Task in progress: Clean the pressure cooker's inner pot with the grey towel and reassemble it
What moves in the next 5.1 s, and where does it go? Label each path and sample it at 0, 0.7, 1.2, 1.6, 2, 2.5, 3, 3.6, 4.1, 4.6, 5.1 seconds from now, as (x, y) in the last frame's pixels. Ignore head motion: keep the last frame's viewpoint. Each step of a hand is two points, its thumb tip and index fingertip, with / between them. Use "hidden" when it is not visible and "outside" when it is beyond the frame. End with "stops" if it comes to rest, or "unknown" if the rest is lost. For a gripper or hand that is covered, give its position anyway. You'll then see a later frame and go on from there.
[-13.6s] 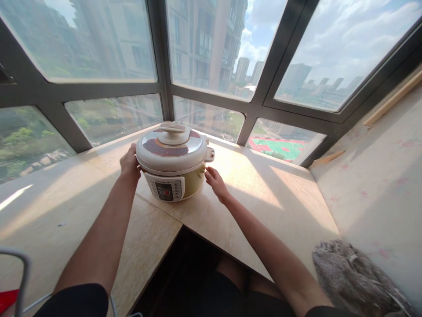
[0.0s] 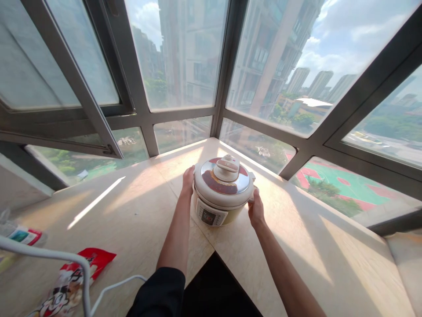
olive and white pressure cooker body: (220, 206) (227, 223) (262, 259) (303, 292) (299, 290) (292, 288) (262, 258) stops
white and maroon cooker lid: (224, 178) (234, 191) (276, 222) (328, 254) (324, 250) (314, 248) (282, 220) (285, 222) (276, 221) stops
left hand: (192, 166)/(193, 169) (202, 179)/(200, 185) (234, 200)/(232, 203) (271, 217)/(269, 220) (268, 215)/(265, 215) (262, 213)/(260, 217) (240, 196)/(237, 201) (235, 197)/(234, 199) stops
right hand: (254, 189)/(247, 185) (270, 203)/(262, 201) (323, 243)/(312, 233) (396, 299)/(373, 283) unknown

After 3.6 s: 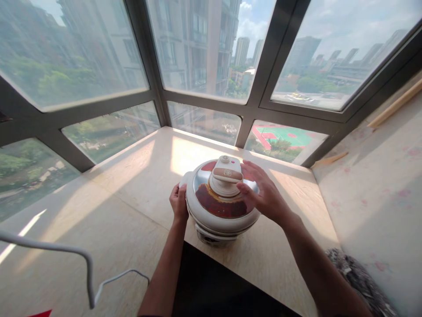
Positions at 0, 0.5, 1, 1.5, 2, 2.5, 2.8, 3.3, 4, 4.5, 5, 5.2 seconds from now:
olive and white pressure cooker body: (219, 229) (219, 230) (220, 228) (222, 229) (222, 228) (223, 228) (223, 229) (222, 230) (222, 229) (218, 220) (216, 219) (214, 219)
white and maroon cooker lid: (224, 192) (222, 193) (222, 193) (222, 194) (221, 194) (222, 194) (223, 195) (222, 195) (225, 192) (245, 167) (298, 156) (298, 169)
right hand: (238, 184)/(238, 166) (209, 173)/(217, 170) (208, 169)/(219, 168) (208, 168)/(218, 167) (209, 177)/(215, 165) (208, 194)/(213, 166) (208, 193)/(213, 166) (214, 178)/(214, 164) (219, 172)/(216, 162) (256, 143)/(256, 134) (312, 143)/(324, 132) (308, 155)/(316, 147)

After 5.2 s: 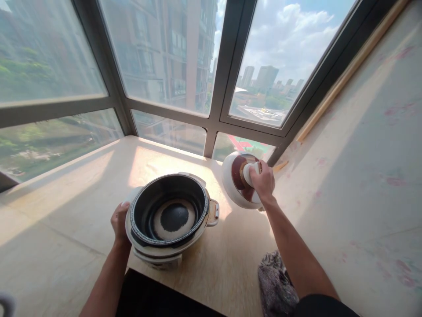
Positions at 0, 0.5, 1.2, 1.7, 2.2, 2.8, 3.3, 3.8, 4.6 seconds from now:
olive and white pressure cooker body: (169, 238) (169, 235) (170, 235) (170, 233) (169, 235) (168, 238) (166, 242) (166, 247) (166, 247)
white and maroon cooker lid: (245, 180) (254, 192) (253, 198) (253, 198) (253, 199) stops
right hand: (252, 167)/(259, 160) (255, 181)/(259, 178) (253, 187)/(257, 186) (252, 188)/(256, 187) (254, 197)/(259, 189) (232, 230)/(235, 220) (197, 252)/(202, 238) (200, 261)/(201, 255) (201, 265)/(199, 260)

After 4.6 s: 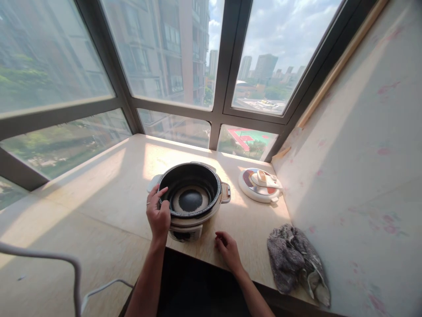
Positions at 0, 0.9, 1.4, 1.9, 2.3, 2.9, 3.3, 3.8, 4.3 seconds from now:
black inner pot: (189, 191) (191, 191) (189, 192) (193, 179) (256, 196) (303, 249) (271, 246) (259, 236) (253, 231)
left hand: (166, 201)/(168, 189) (167, 202)/(165, 186) (161, 195)/(157, 186) (156, 193)/(146, 177) (202, 224)/(190, 194) (264, 274)/(255, 235) (244, 267)/(238, 238) (236, 255)/(230, 232) (231, 248)/(226, 229)
right hand: (217, 238)/(215, 235) (217, 187)/(225, 173) (214, 186)/(218, 173) (231, 183)/(235, 162) (292, 223)/(325, 189) (343, 278)/(357, 247) (300, 263)/(306, 238) (284, 250)/(291, 229) (277, 244)/(283, 224)

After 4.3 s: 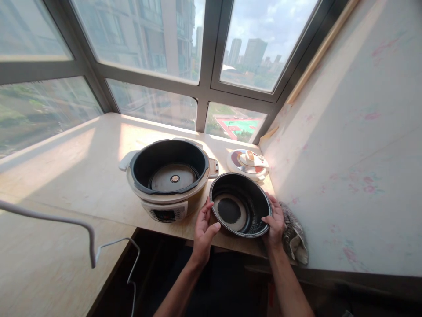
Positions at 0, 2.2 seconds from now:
right hand: (264, 215)/(270, 196) (258, 193)/(259, 185)

